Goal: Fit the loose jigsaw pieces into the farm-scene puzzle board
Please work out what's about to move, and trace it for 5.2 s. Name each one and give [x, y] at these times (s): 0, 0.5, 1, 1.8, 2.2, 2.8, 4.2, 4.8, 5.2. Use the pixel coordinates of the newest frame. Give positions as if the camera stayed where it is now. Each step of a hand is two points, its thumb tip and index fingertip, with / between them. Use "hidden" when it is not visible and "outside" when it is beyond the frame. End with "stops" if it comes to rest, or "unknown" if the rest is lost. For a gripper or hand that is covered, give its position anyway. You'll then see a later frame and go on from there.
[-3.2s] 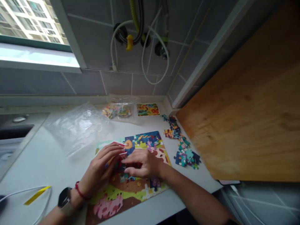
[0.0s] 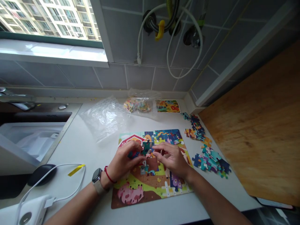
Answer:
left hand: [146, 156]/[140, 153] [145, 157]/[142, 155] [147, 159]/[143, 156] [147, 158]/[142, 154] [148, 161]/[145, 149] [142, 155]/[148, 153] [141, 149]/[143, 145] [143, 155]/[143, 144] [143, 151]/[146, 143]
right hand: [154, 153]/[152, 150] [156, 154]/[154, 152] [156, 160]/[155, 153] [155, 158]/[155, 154] [153, 159]/[153, 154] [156, 155]/[154, 143] [156, 154]/[156, 153] [154, 158]/[154, 158] [155, 156]/[152, 151]

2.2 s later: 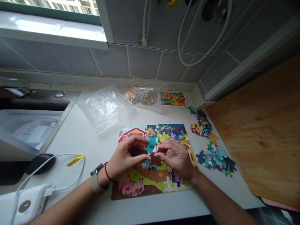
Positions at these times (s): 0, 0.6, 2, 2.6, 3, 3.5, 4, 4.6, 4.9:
teal jigsaw piece: [151, 145] [152, 146] [150, 147] [148, 147] [147, 148] [154, 144] [160, 137] [147, 152] [147, 152]
left hand: [151, 157]/[147, 144] [144, 150]/[150, 148] [144, 144]/[145, 140] [146, 150]/[146, 138] [145, 146]/[148, 137] [140, 142]/[144, 136] [139, 141]/[143, 139] [127, 140]/[138, 132] [130, 148]/[131, 153]
right hand: [156, 155]/[156, 150] [159, 151]/[158, 138] [160, 150]/[159, 149] [156, 154]/[157, 154] [157, 152]/[155, 146] [162, 148]/[161, 145] [165, 143]/[166, 139] [155, 156]/[154, 152] [155, 156]/[154, 153]

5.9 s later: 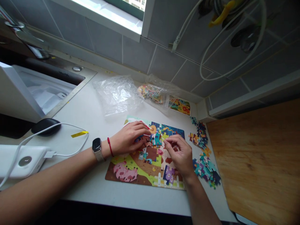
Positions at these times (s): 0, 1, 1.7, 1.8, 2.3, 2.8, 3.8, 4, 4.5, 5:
teal jigsaw piece: [157, 139] [157, 137] [157, 137] [157, 137] [160, 137] [165, 140] hidden hidden hidden hidden
light brown jigsaw piece: [151, 154] [151, 154] [151, 154] [151, 154] [151, 154] [151, 154] [154, 151] [153, 151] [152, 145] [149, 139]
left hand: [147, 139]/[152, 137] [147, 146]/[152, 142] [149, 145]/[150, 143] [150, 153]/[150, 144] [147, 154]/[150, 144] [146, 154]/[150, 147] [146, 156]/[149, 149] [146, 156]/[149, 149] [145, 148]/[149, 143] [142, 140]/[145, 137]
right hand: [166, 141]/[165, 143] [150, 163]/[157, 153] [151, 156]/[152, 148] [153, 152]/[153, 147] [157, 145]/[154, 136] [160, 145]/[156, 138] [167, 143]/[161, 143] [166, 144]/[160, 142] [159, 146]/[155, 143] [158, 146]/[155, 142]

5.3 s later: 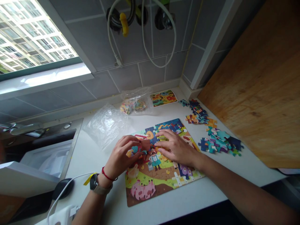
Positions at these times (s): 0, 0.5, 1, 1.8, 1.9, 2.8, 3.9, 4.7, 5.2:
light brown jigsaw piece: [146, 146] [151, 148] [152, 145] [159, 131] [158, 131] hidden hidden hidden hidden
left hand: [141, 150]/[141, 147] [146, 154]/[144, 151] [142, 150]/[143, 145] [140, 150]/[144, 144] [139, 149]/[144, 143] [140, 150]/[145, 144] [145, 153]/[149, 152] stops
right hand: [159, 149]/[154, 147] [158, 150]/[156, 148] [160, 145]/[157, 146] [165, 134]/[163, 133] [164, 134]/[163, 134] [157, 148]/[158, 148] [189, 105]/[190, 102] [189, 103]/[189, 100] [189, 105]/[190, 103]

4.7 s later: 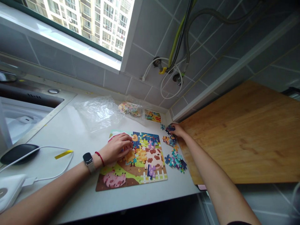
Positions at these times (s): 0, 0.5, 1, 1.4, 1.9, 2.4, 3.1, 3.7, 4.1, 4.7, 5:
stack of navy jigsaw pieces: [171, 129] [169, 129] [169, 131] [168, 129] [169, 129] [171, 126] [139, 135] [146, 135] [148, 133] [148, 133] [151, 133]
left hand: [131, 147]/[132, 149] [131, 146]/[132, 148] [132, 146]/[132, 148] [131, 146]/[132, 148] [132, 145]/[132, 147] [131, 145]/[132, 146] [132, 146]/[136, 134] [131, 139]/[132, 136] [131, 138]/[130, 137] [133, 140]/[127, 141] [135, 142]/[126, 144]
right hand: [168, 128]/[168, 126] [167, 129]/[168, 128] [167, 131]/[168, 130] [166, 130]/[167, 129] [165, 129]/[166, 129] [163, 127]/[168, 126] [137, 138]/[135, 137] [143, 135]/[142, 135] [144, 134]/[144, 135] stops

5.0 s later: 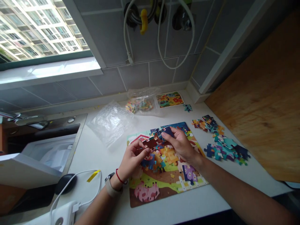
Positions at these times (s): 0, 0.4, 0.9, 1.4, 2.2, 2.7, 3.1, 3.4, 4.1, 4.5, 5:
stack of navy jigsaw pieces: [166, 133] [167, 133] [169, 133] [169, 133] [168, 133] [167, 136] [165, 138] [165, 138] [165, 137] [178, 122] [170, 131]
dark red-brown jigsaw piece: [150, 144] [150, 145] [150, 145] [149, 145] [150, 145] [153, 150] [153, 155] [153, 157] [144, 161] [138, 164] [134, 184]
dark blue patterned jigsaw piece: hidden hidden hidden hidden hidden hidden [156, 144] [155, 144] [153, 143] [139, 135] [136, 134]
left hand: [151, 148]/[144, 151] [152, 147]/[144, 152] [151, 147]/[143, 152] [151, 147]/[143, 152] [152, 149]/[149, 151] [156, 153]/[154, 150] [157, 154]/[153, 151] [157, 154]/[152, 149] [152, 150]/[146, 152] [140, 140]/[134, 143] [137, 139]/[132, 142]
right hand: [162, 132]/[162, 134] [162, 133]/[162, 137] [162, 133]/[163, 137] [163, 133]/[162, 137] [161, 134]/[162, 137] [160, 137]/[161, 141] [159, 141]/[161, 144] [159, 140]/[160, 144] [159, 138]/[157, 137] [171, 122]/[169, 115] [165, 133]/[162, 130]

